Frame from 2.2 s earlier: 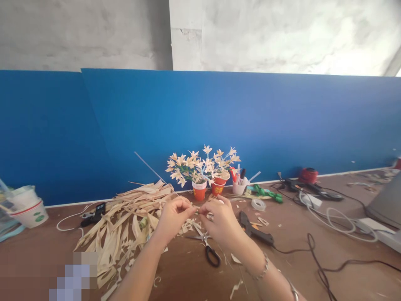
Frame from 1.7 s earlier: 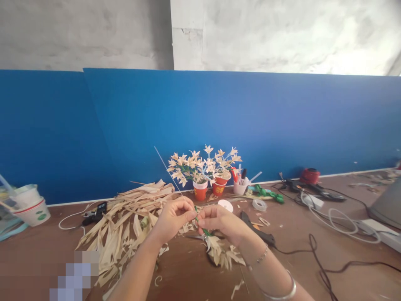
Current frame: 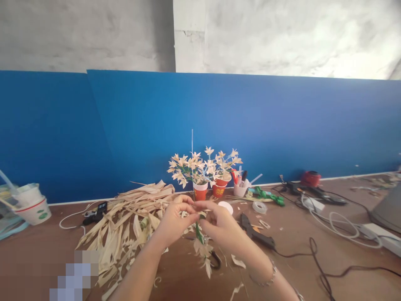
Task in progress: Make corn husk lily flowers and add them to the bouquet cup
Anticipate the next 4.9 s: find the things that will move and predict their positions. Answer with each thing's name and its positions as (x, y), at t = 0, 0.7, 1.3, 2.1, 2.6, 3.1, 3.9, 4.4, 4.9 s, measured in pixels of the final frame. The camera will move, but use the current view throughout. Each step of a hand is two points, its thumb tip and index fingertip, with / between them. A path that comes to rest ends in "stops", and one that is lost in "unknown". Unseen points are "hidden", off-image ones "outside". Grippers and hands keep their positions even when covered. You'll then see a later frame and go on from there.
corn husk lily sprig with green-wrapped wire stem: (200, 237) (195, 239) (200, 212) (202, 213) (192, 255) (188, 261) stops
black hot glue gun: (253, 232) (253, 232) (253, 232) (253, 232) (248, 231) (240, 232) (219, 245) stops
left hand: (199, 215)/(197, 220) (203, 222)/(202, 219) (198, 214)/(200, 210) (199, 213)/(201, 214) (204, 237)/(202, 238) (199, 240)/(198, 241) stops
right hand: (204, 220)/(193, 205) (201, 208)/(198, 216) (204, 211)/(202, 217) (207, 211)/(207, 215) (263, 239)/(253, 225) (235, 235)/(234, 235) (221, 251)/(222, 251) stops

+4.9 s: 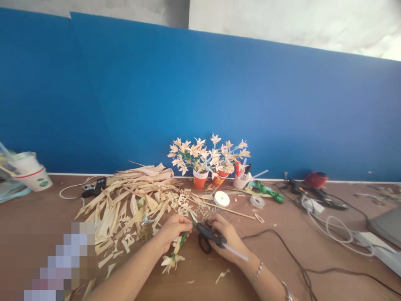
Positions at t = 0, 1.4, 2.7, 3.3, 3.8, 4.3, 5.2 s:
corn husk lily sprig with green-wrapped wire stem: (180, 245) (180, 245) (180, 245) (180, 246) (199, 223) (201, 220) (196, 225)
black hot glue gun: (212, 236) (212, 237) (237, 219) (242, 223) stops
left hand: (194, 227)/(191, 226) (194, 227)/(191, 227) (194, 231)/(191, 229) (195, 232)/(194, 232) (189, 227)/(194, 231) (192, 229)/(194, 234) (189, 223)/(196, 226)
right hand: (215, 239)/(212, 238) (213, 238)/(212, 238) (247, 225)/(240, 215) (205, 233)/(201, 236) (204, 222)/(200, 225) (206, 229)/(199, 228) (202, 215)/(197, 213)

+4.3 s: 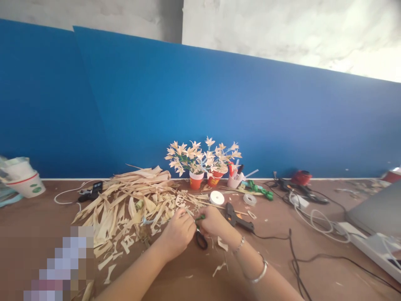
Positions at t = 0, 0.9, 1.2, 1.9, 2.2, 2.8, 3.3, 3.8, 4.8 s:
corn husk lily sprig with green-wrapped wire stem: (198, 218) (194, 223) (195, 220) (193, 222) (193, 222) (185, 238) (183, 241) (184, 242) (184, 236)
left hand: (190, 227)/(192, 232) (187, 221)/(194, 224) (190, 218)/(193, 218) (188, 219)/(193, 218) (189, 220)/(194, 220) (194, 217)/(195, 223) (189, 219)/(193, 225) (189, 218)/(192, 224) (182, 209)/(183, 215)
right hand: (203, 226)/(197, 226) (199, 213)/(195, 211) (202, 219)/(200, 213) (193, 216)/(192, 220) (193, 215)/(195, 222) (194, 218)/(197, 224) (194, 222)/(194, 226) (194, 221)/(192, 225) (206, 220)/(204, 218)

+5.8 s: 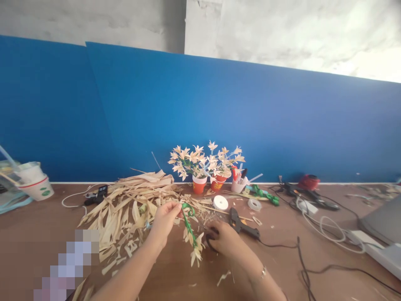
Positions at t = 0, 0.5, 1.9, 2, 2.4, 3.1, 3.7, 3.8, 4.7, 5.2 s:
corn husk lily sprig with green-wrapped wire stem: (190, 232) (191, 221) (197, 236) (197, 236) (200, 237) (202, 240) (204, 241) (204, 241) (205, 244) (190, 242)
black-handled scissors: (207, 235) (208, 237) (190, 227) (190, 227) (192, 222) (193, 220) (193, 220) (193, 220) (192, 219) (209, 222)
left hand: (183, 205)/(183, 212) (179, 203)/(176, 204) (186, 210)/(188, 210) (186, 210)/(187, 212) (188, 212)/(186, 214) (191, 213)/(188, 215) (192, 215)/(188, 217) (192, 214)/(188, 217) (195, 217)/(191, 221) (187, 213)/(187, 211)
right hand: (212, 241)/(208, 235) (199, 246)/(197, 237) (191, 243)/(187, 229) (190, 243)/(187, 229) (193, 244)/(193, 231) (190, 241)/(193, 233) (192, 240)/(195, 233) (191, 239)/(195, 233) (192, 235)/(195, 233) (204, 228)/(205, 220)

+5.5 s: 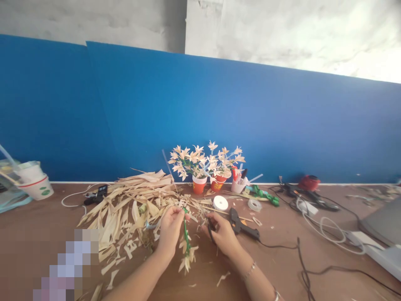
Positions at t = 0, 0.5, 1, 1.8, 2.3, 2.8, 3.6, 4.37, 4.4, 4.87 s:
corn husk lily sprig with green-wrapped wire stem: (187, 241) (174, 204) (170, 200) (155, 218) (164, 216) (164, 217) (165, 213) (163, 209) stops
black-handled scissors: (209, 224) (215, 223) (219, 220) (215, 225) (212, 223) (212, 223) (213, 226) (212, 225) stops
left hand: (185, 210)/(184, 214) (185, 211)/(189, 208) (182, 210)/(189, 210) (187, 207)/(191, 201) (202, 209)/(205, 211) (203, 209)/(207, 211) (203, 210)/(208, 213) (202, 210)/(206, 214) stops
right hand: (204, 226)/(205, 220) (206, 223)/(208, 212) (210, 219)/(212, 214) (205, 221)/(208, 220) (204, 226)/(207, 222) (203, 226)/(205, 220) (205, 225)/(204, 224) (205, 225)/(207, 228) stops

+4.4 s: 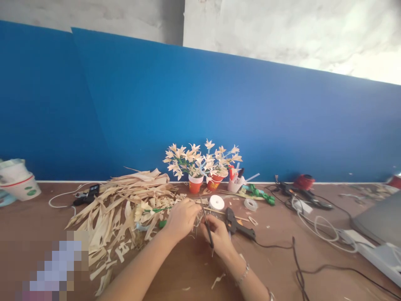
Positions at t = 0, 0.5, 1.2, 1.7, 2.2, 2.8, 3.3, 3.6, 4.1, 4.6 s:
corn husk lily sprig with green-wrapped wire stem: (157, 210) (157, 209) (153, 208) (170, 201) (176, 191) (185, 177) (194, 188) (196, 188) stops
black-handled scissors: (207, 226) (205, 227) (202, 229) (209, 214) (206, 219) (202, 230) stops
left hand: (198, 210)/(202, 213) (196, 210)/(200, 214) (192, 206)/(195, 209) (213, 233)/(207, 234) (227, 268)/(216, 262) (189, 191)/(187, 193) (193, 198)/(195, 194) (194, 198)/(194, 191) (200, 198)/(198, 193) (200, 198)/(198, 198)

